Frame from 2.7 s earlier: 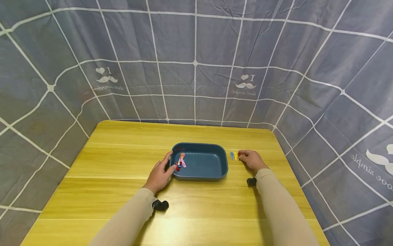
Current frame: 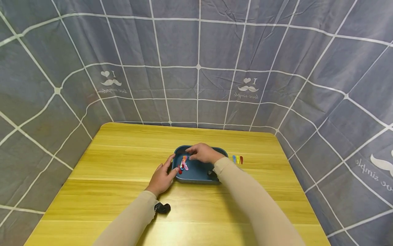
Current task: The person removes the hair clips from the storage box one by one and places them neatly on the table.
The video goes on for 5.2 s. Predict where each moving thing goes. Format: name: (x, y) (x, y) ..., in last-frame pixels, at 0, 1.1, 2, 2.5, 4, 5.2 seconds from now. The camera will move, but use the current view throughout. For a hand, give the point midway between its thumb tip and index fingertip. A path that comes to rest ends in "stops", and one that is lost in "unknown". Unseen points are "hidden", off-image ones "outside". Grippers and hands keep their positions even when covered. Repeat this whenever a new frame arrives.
right hand: (185, 155) (179, 166) (179, 166) (179, 166) (183, 160) (193, 152)

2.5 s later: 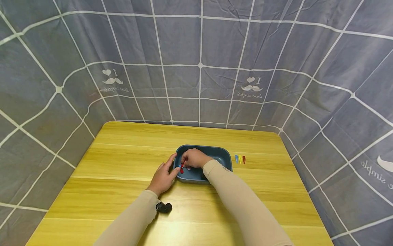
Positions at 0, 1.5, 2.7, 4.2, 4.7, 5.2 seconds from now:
orange hair clip: hidden (186, 157) hidden (224, 144) (226, 147) (236, 144)
right hand: (181, 166) (185, 160) (195, 152) (217, 147) (223, 144) (234, 142)

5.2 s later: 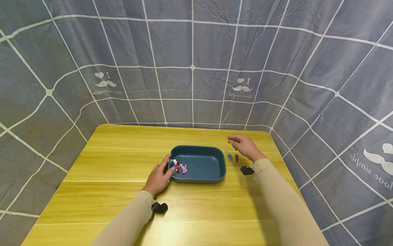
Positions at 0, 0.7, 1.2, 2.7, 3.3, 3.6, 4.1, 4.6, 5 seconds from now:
orange hair clip: (229, 141) (247, 148) (243, 156) (242, 158) stops
right hand: (227, 140) (244, 148) (240, 157) (239, 158) (239, 158) (240, 157) (242, 149) (213, 147) (194, 154)

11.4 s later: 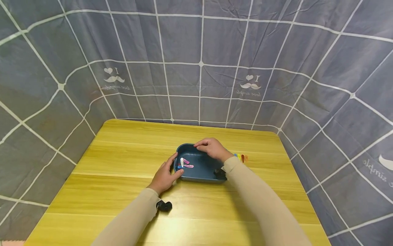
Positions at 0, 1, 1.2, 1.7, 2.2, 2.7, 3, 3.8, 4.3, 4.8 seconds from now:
bright red hair clip: hidden (223, 138) (234, 138) (250, 146) (253, 154) (251, 157) stops
right hand: (193, 147) (220, 139) (230, 139) (247, 146) (251, 154) (249, 157) stops

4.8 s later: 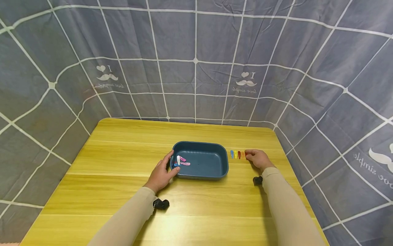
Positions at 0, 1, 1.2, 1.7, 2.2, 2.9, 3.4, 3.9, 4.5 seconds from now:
right hand: (244, 154) (245, 153) (246, 152) (246, 144) (223, 137) (208, 140) (200, 143) (190, 148) (179, 157)

